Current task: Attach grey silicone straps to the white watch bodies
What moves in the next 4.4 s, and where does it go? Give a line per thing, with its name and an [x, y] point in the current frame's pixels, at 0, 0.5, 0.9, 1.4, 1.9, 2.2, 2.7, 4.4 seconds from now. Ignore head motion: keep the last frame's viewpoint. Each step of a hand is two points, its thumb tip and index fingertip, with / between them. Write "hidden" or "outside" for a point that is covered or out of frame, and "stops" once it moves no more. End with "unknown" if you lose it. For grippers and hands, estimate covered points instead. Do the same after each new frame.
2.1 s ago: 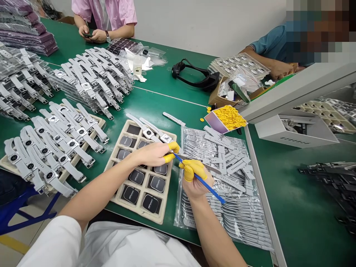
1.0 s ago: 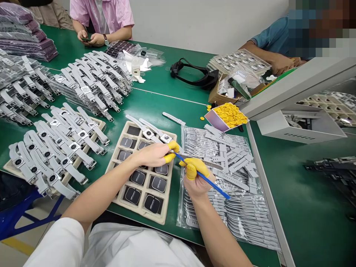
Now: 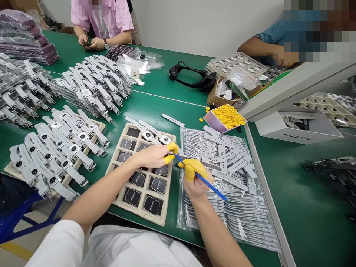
blue plastic pry tool: [200, 177] [201, 177] [200, 177] [203, 177] [204, 173] [204, 167] [204, 160] hidden
right hand: [184, 166]/[181, 165] [184, 166]/[181, 166] [184, 166]/[181, 166] [186, 166]/[183, 165] [186, 163]/[183, 162] [188, 158]/[185, 158] [192, 154]/[184, 158] unknown

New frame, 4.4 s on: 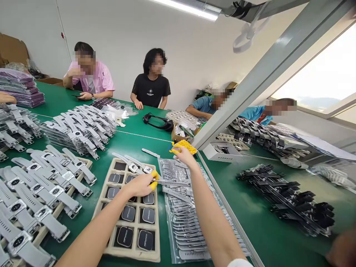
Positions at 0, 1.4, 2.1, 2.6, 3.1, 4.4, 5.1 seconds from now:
white watch body: [154, 180] [157, 173] [157, 171] [157, 171] [156, 172] [153, 167] [156, 170]
grey silicone strap: [174, 183] [165, 189] [165, 187] [165, 187] [165, 188] [141, 158] [159, 188]
left hand: [154, 184]/[154, 183] [150, 173]/[158, 167] [154, 172]/[158, 166] [153, 173]/[157, 169] [154, 172]/[157, 169] [140, 152]/[131, 150] [151, 171]/[156, 166]

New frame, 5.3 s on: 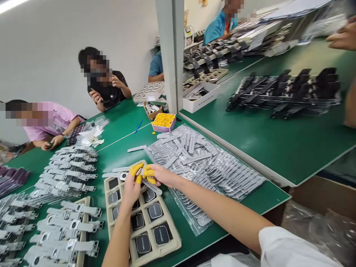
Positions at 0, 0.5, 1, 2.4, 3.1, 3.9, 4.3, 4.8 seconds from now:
grey silicone strap: [152, 186] [152, 188] [152, 182] [147, 170] [149, 172] [147, 174] [149, 171] [151, 165]
left hand: [139, 175]/[143, 165] [140, 175]/[143, 166] [142, 177]/[146, 169] [137, 172]/[138, 166] [140, 174]/[141, 166] [140, 172]/[142, 165] [139, 172]/[139, 165] [136, 181]/[138, 184]
right hand: [141, 173]/[145, 175] [141, 174]/[145, 176] [142, 175]/[148, 176] [146, 172]/[152, 174] [156, 112]/[153, 111] [134, 154]/[136, 152] [149, 168]/[150, 170] [154, 162]/[151, 163]

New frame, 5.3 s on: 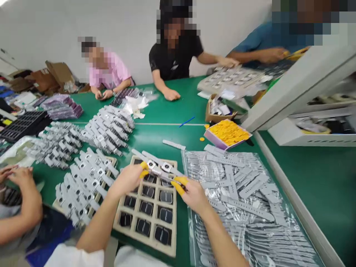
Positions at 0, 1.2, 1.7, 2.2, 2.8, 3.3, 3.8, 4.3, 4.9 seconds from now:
white watch body: [156, 171] [138, 160] stops
grey silicone strap: [169, 179] [124, 153] stops
grey silicone strap: [174, 145] [174, 145] [174, 145] [175, 138] [214, 153] [205, 224] [199, 177] [190, 182] [187, 186]
white watch body: [166, 197] [166, 197] [166, 197] [166, 197] [166, 197] [166, 197] [169, 174] [181, 172] [179, 175]
left hand: [142, 173]/[147, 174] [140, 185]/[142, 191] [140, 186]/[145, 190] unknown
right hand: [174, 185]/[170, 182] [186, 176]/[179, 173] [183, 149]/[184, 143] [180, 143]/[178, 143] [212, 150]/[214, 152] [204, 210]/[201, 213] [195, 164]/[191, 169] [180, 173]/[179, 178] [177, 177]/[178, 181]

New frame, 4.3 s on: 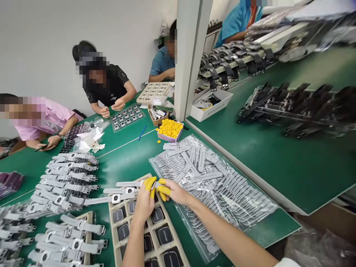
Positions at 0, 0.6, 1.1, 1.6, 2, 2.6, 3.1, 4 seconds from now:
grey silicone strap: [166, 189] [166, 193] [176, 191] [177, 191] [177, 190] [176, 190] [168, 199] [167, 197]
left hand: [150, 191]/[155, 179] [151, 192]/[158, 181] [149, 193]/[155, 180] [147, 192]/[153, 178] [148, 192]/[154, 179] [153, 189]/[156, 179] [155, 192]/[159, 185] [157, 193]/[147, 176]

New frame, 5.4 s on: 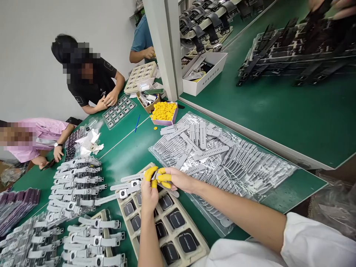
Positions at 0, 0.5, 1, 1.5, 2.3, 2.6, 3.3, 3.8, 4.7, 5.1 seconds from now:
grey silicone strap: [169, 188] [169, 182] [164, 176] [164, 186] [168, 180] [168, 180] [168, 180] hidden hidden hidden
white watch body: [155, 176] [158, 177] [152, 177] [152, 192] [157, 186] [157, 186] [157, 186] hidden hidden hidden
white watch body: hidden hidden hidden hidden [143, 198] [143, 198] [138, 194] [156, 185] stops
grey silicone strap: hidden hidden hidden hidden [183, 173] [183, 173] [164, 177] [175, 197] [172, 194] [171, 193]
left hand: [154, 179]/[157, 168] [158, 180]/[160, 170] [152, 184]/[150, 171] [141, 195]/[140, 195] [146, 206]/[143, 197] [146, 202]/[143, 196] [140, 195]/[139, 189] [155, 190]/[157, 176] stops
right hand: [157, 178]/[161, 180] [157, 177]/[160, 178] [157, 179]/[158, 179] [164, 185]/[166, 189] [183, 168]/[176, 166] [184, 168]/[179, 169] [164, 177]/[163, 179] [155, 189]/[159, 193] [156, 188]/[161, 192] [160, 185]/[163, 190]

